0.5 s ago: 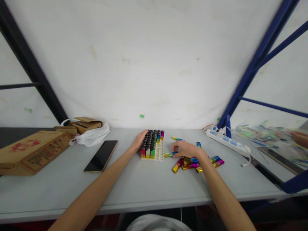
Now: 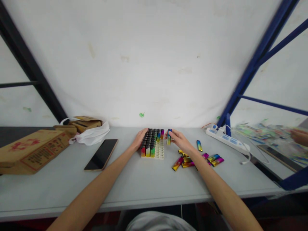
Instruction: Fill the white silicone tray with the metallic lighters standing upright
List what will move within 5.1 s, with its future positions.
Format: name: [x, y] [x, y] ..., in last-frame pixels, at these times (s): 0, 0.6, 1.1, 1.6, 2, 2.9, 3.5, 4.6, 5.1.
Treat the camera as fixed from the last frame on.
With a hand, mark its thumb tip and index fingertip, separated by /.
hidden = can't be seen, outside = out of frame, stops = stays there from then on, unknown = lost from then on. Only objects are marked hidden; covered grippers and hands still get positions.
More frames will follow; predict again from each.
blue and gold metallic lighter: [169, 137] [169, 138] [168, 139] [163, 136] [159, 138] [158, 136] [158, 136] hidden hidden
blue and gold metallic lighter: [178, 138] [178, 138] [178, 138] [178, 138] [178, 138] [178, 133] [172, 135] [161, 139] [159, 138]
right hand: [169, 133]/[167, 136] [164, 135]/[168, 143] [163, 136]/[167, 143] [162, 135]/[165, 141] [158, 139]/[160, 141] [178, 132]/[179, 131] [167, 131]/[169, 138] [161, 138]/[164, 143] [157, 142]/[160, 143]

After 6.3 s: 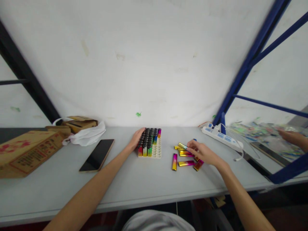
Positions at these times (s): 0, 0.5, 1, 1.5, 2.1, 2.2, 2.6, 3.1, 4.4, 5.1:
blue and gold metallic lighter: [184, 147] [169, 132] [167, 135] [167, 137] [167, 135] [164, 136] [157, 142] stops
blue and gold metallic lighter: [195, 144] [195, 144] [195, 144] [195, 144] [195, 144] [195, 144] [195, 144] [195, 144] hidden [166, 137]
right hand: [188, 150]/[187, 149] [169, 126]/[168, 130] [162, 132]/[165, 139] [161, 134]/[165, 142] [163, 134]/[163, 139] [162, 135]/[162, 139] [157, 141]/[159, 144] [159, 142]/[161, 143] unknown

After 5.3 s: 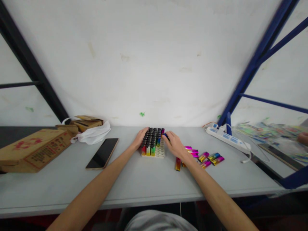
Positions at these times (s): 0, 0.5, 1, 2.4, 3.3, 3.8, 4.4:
blue and gold metallic lighter: [167, 137] [160, 142] stops
blue and gold metallic lighter: [214, 157] [214, 157] [214, 157] [186, 126] [167, 141] stops
right hand: [163, 135]/[164, 139] [160, 142]/[162, 145] [165, 144]/[167, 147] [185, 120]/[183, 125] [162, 137]/[166, 147] [162, 138]/[165, 144] [161, 137]/[164, 144]

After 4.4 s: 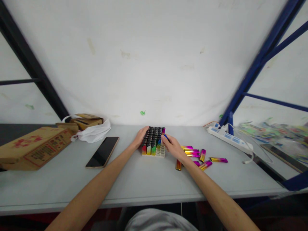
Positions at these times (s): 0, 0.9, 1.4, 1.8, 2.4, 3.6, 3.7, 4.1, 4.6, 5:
blue and gold metallic lighter: [167, 138] [165, 144] [161, 145] stops
pink and gold metallic lighter: [187, 147] [187, 147] [187, 147] [187, 147] [184, 145] [176, 127] [175, 130] [174, 135] [168, 135] [165, 133]
right hand: [162, 136]/[164, 144] [160, 141]/[163, 146] [157, 147]/[162, 148] [159, 145]/[164, 148] [187, 146]/[187, 145] [171, 123]/[173, 131] [168, 126]/[172, 135] [169, 134]/[172, 140] [167, 132]/[167, 136] [165, 133]/[166, 134]

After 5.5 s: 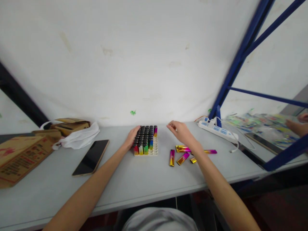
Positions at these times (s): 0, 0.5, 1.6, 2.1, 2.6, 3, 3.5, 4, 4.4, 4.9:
blue and gold metallic lighter: hidden hidden [168, 126] [166, 132] [166, 135] [167, 135] [167, 135] [160, 144] [153, 146] [151, 148]
right hand: [167, 127]/[168, 129] [191, 158]/[186, 145] [170, 128]/[170, 126] [164, 129]/[162, 130] [160, 132]/[165, 139] [161, 132]/[165, 139] [162, 133]/[164, 139] [156, 141]/[160, 145] [152, 146]/[157, 150] [170, 139]/[169, 138]

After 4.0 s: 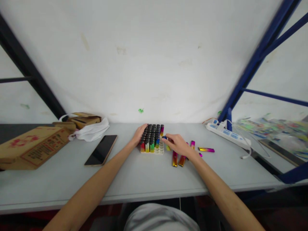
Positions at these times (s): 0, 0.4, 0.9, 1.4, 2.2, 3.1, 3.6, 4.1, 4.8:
blue and gold metallic lighter: [167, 142] [159, 144] [157, 146] stops
pink and gold metallic lighter: hidden hidden [179, 148] [178, 134] [171, 129] [171, 132] [168, 131] [163, 131] [162, 132]
right hand: [163, 139]/[166, 144] [159, 144]/[163, 148] [176, 138]/[175, 138] [177, 135]/[175, 136] [165, 125]/[168, 133] [166, 129]/[170, 136] [165, 128]/[167, 133] [163, 130]/[165, 134] [161, 132]/[163, 135]

